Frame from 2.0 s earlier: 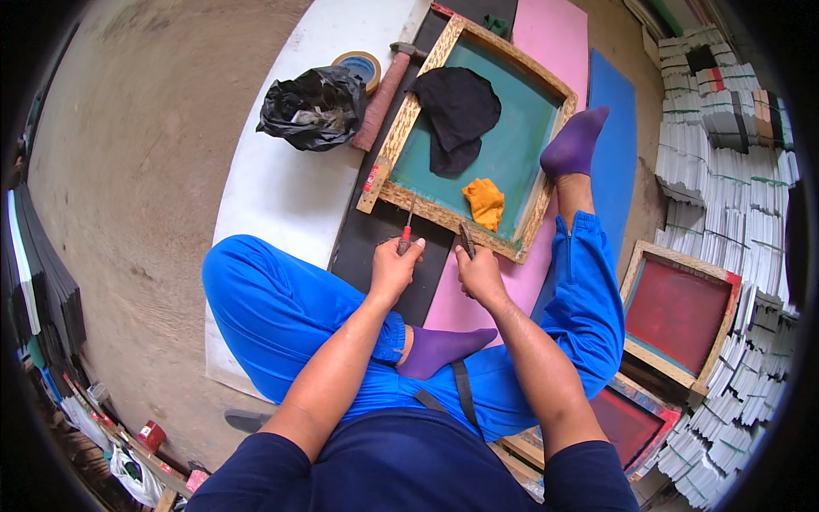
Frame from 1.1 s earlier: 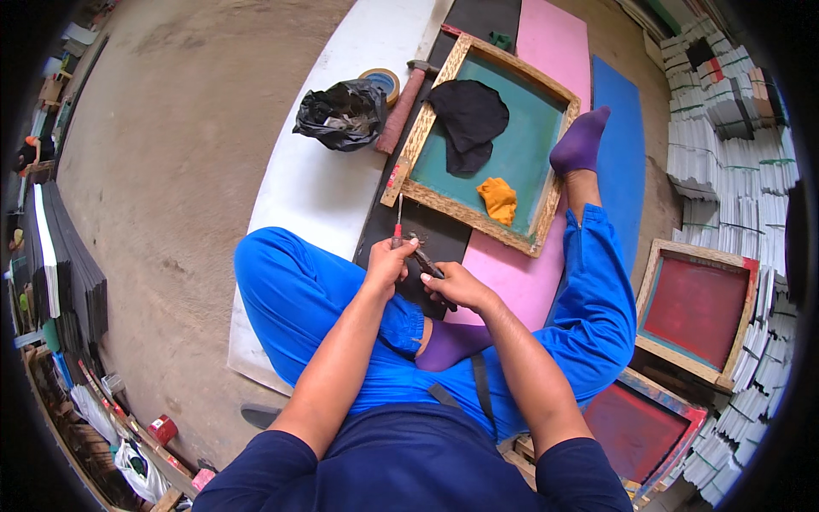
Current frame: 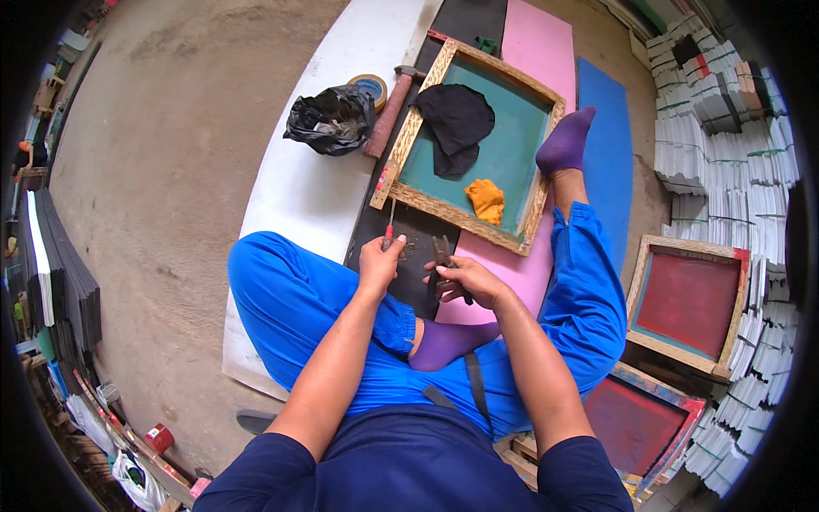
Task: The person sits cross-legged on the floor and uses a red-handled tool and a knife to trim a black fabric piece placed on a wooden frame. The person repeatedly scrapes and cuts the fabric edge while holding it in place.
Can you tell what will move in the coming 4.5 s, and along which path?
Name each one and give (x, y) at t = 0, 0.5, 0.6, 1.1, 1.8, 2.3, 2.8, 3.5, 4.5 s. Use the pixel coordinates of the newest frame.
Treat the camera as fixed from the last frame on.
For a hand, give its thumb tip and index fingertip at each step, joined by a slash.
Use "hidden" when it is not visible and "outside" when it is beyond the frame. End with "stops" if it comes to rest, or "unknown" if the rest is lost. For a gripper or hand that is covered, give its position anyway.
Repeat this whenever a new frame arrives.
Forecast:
red-handled screwdriver: (389, 232) (403, 230) (403, 230) (408, 228) (412, 228) (404, 230) (402, 231) (392, 227) (401, 227)
dark metal pliers: (447, 268) (497, 247) (497, 246) (499, 236) (480, 246) (475, 243) (442, 266) (421, 263) (499, 244)
left hand: (403, 236)/(401, 253) (417, 234)/(414, 251) (417, 234)/(414, 252) (422, 231)/(418, 251) (425, 232)/(423, 248) (420, 234)/(417, 249) (415, 236)/(416, 248) (406, 237)/(406, 248) (415, 229)/(415, 245)
right hand: (440, 265)/(430, 268) (485, 247)/(492, 255) (486, 245)/(493, 253) (480, 235)/(496, 244) (474, 246)/(479, 265) (470, 239)/(476, 252) (433, 278)/(438, 275) (417, 276)/(420, 277) (491, 245)/(499, 252)

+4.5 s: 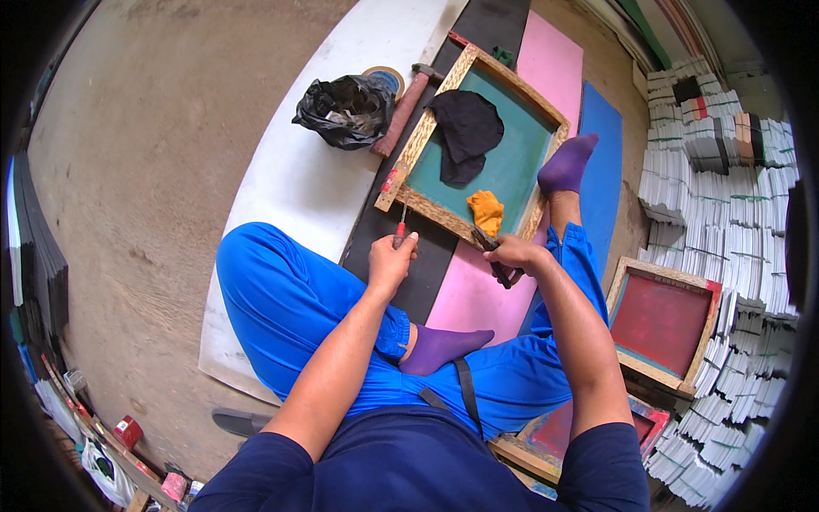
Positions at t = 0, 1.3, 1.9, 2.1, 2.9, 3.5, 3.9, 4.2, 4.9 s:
red-handled screwdriver: (401, 229) (409, 232) (412, 231) (414, 232) (404, 233) (382, 231) (385, 234) (391, 236) (399, 236)
dark metal pliers: (494, 255) (474, 260) (478, 256) (475, 257) (432, 270) (421, 273) (449, 258) (446, 253) (445, 251)
left hand: (415, 233)/(413, 249) (424, 235)/(421, 252) (425, 235)/(422, 252) (428, 235)/(425, 253) (420, 239)/(419, 248) (400, 241)/(394, 249) (402, 245)/(388, 256) (406, 245)/(394, 258) (411, 245)/(399, 262)
right hand: (486, 255)/(492, 263) (466, 267)/(470, 267) (470, 258)/(478, 269) (465, 259)/(472, 273) (424, 282)/(428, 279) (416, 279)/(416, 283) (437, 255)/(437, 262) stops

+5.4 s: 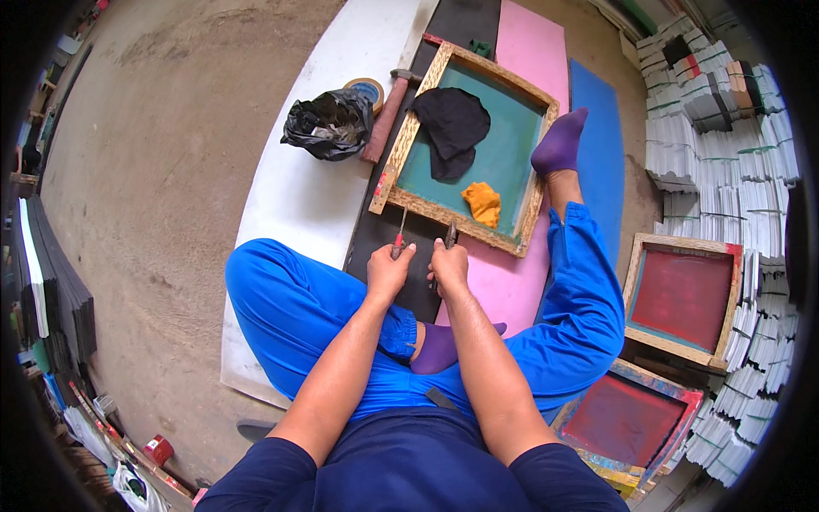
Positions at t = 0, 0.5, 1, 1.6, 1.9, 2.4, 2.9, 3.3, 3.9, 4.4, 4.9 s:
red-handled screwdriver: (399, 239) (393, 238) (394, 236) (373, 232) (388, 236) (391, 237) (389, 236) (385, 236) (392, 236) stops
dark metal pliers: (448, 250) (443, 251) (423, 276) (419, 276) (448, 254) (449, 247) (445, 248) (447, 250) (452, 249) (460, 246) (460, 245)
left hand: (412, 245)/(403, 264) (407, 243)/(403, 260) (410, 241)/(408, 250) (394, 238)/(387, 249) (401, 243)/(389, 256) (405, 250)/(392, 257) (405, 245)/(393, 256) (403, 243)/(395, 256) (409, 242)/(403, 255) (413, 241)/(409, 255) (413, 239)/(411, 252)
right hand: (439, 242)/(436, 257) (434, 240)/(431, 253) (411, 281)/(412, 283) (419, 272)/(408, 270) (440, 248)/(438, 251) (438, 242)/(439, 249) (435, 246)/(435, 253) (436, 246)/(436, 251) (442, 245)/(444, 252) (454, 248)/(462, 252) (452, 248)/(459, 251)

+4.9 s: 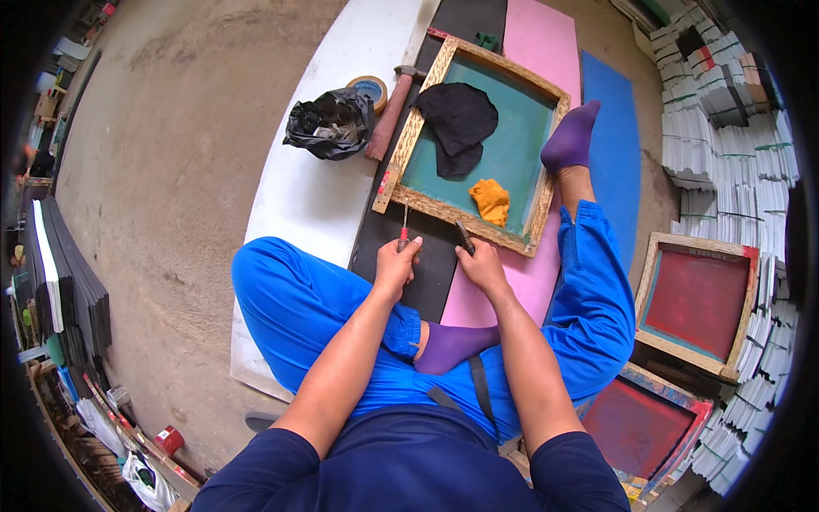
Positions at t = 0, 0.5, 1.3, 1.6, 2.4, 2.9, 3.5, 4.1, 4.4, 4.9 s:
red-handled screwdriver: (404, 233) (401, 235) (388, 235) (388, 236) (388, 236) (392, 234) (388, 235) (398, 234) (400, 234) (392, 232)
dark metal pliers: (468, 244) (438, 270) (465, 251) (474, 248) (457, 245) (424, 268) (463, 252) (470, 246) (464, 246) (458, 241)
left hand: (419, 238)/(418, 251) (416, 241)/(416, 249) (409, 244)/(400, 256) (408, 242)/(400, 254) (408, 240)/(402, 253) (407, 239)/(408, 250) (409, 246)/(398, 257) (417, 243)/(408, 256) stops
right hand: (460, 247)/(468, 250) (430, 278)/(433, 280) (460, 243)/(450, 247) (465, 238)/(454, 250) (449, 243)/(454, 253) (419, 279)/(427, 276) (454, 248)/(450, 249) (460, 242)/(461, 253) (456, 243)/(458, 257) (451, 240)/(455, 248)

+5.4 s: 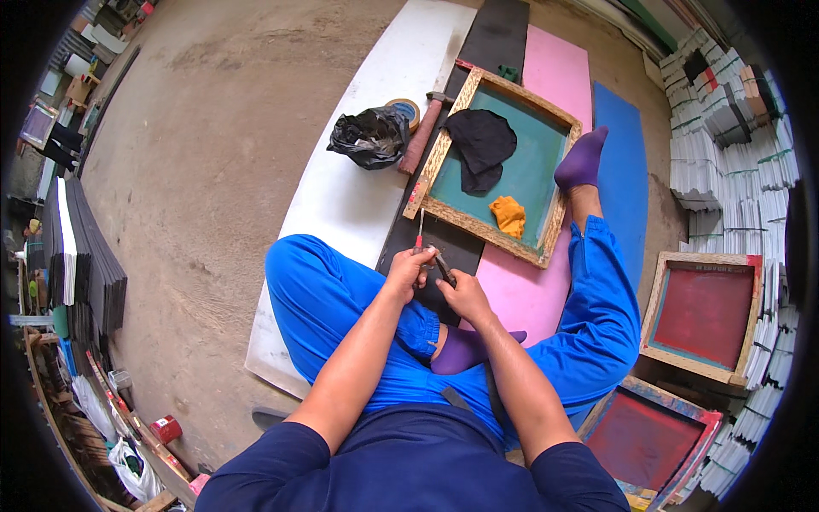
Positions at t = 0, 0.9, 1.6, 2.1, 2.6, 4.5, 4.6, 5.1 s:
dark metal pliers: (445, 271) (481, 263) (488, 259) (482, 258) (480, 252) (469, 256) stops
left hand: (432, 247)/(434, 254) (428, 251)/(417, 259) (436, 250)/(425, 259) (436, 247)/(427, 257) (431, 248)/(421, 257) (438, 248)/(430, 263) stops
right hand: (440, 281)/(449, 284) (474, 257)/(470, 263) (478, 252)/(479, 265) (474, 251)/(472, 266) (472, 248)/(471, 263) (457, 250)/(457, 265) stops

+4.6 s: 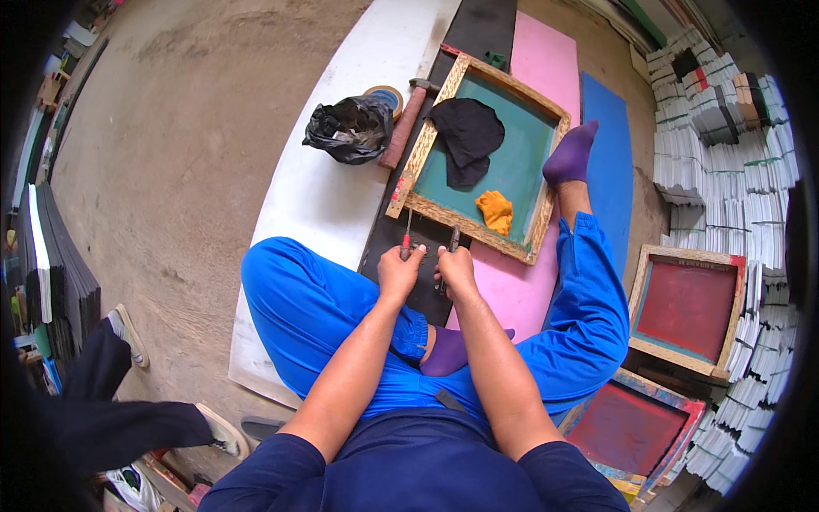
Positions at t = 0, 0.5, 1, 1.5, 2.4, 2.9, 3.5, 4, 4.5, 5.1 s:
red-handled screwdriver: (407, 241) (402, 240) (402, 241) (387, 240) (402, 240) (402, 240) (401, 240) (405, 240) (394, 240) (401, 241)
dark metal pliers: (453, 252) (452, 253) (434, 270) (426, 278) (454, 254) (453, 250) (459, 245) (463, 252) (428, 275) (467, 252)
left hand: (422, 246)/(414, 261) (415, 247)/(410, 262) (419, 244)/(418, 253) (404, 245)/(398, 253) (419, 244)/(414, 257) (419, 243)/(416, 256) (418, 243)/(415, 258) (420, 243)/(419, 257) (411, 242)/(412, 249) (417, 246)/(411, 258)
right hand: (440, 246)/(441, 261) (442, 246)/(440, 255) (427, 270)/(426, 277) (422, 279)/(415, 277) (445, 243)/(445, 251) (444, 246)/(446, 256) (454, 245)/(461, 253) (454, 252)/(458, 257) (426, 283)/(421, 279) (457, 250)/(459, 252)

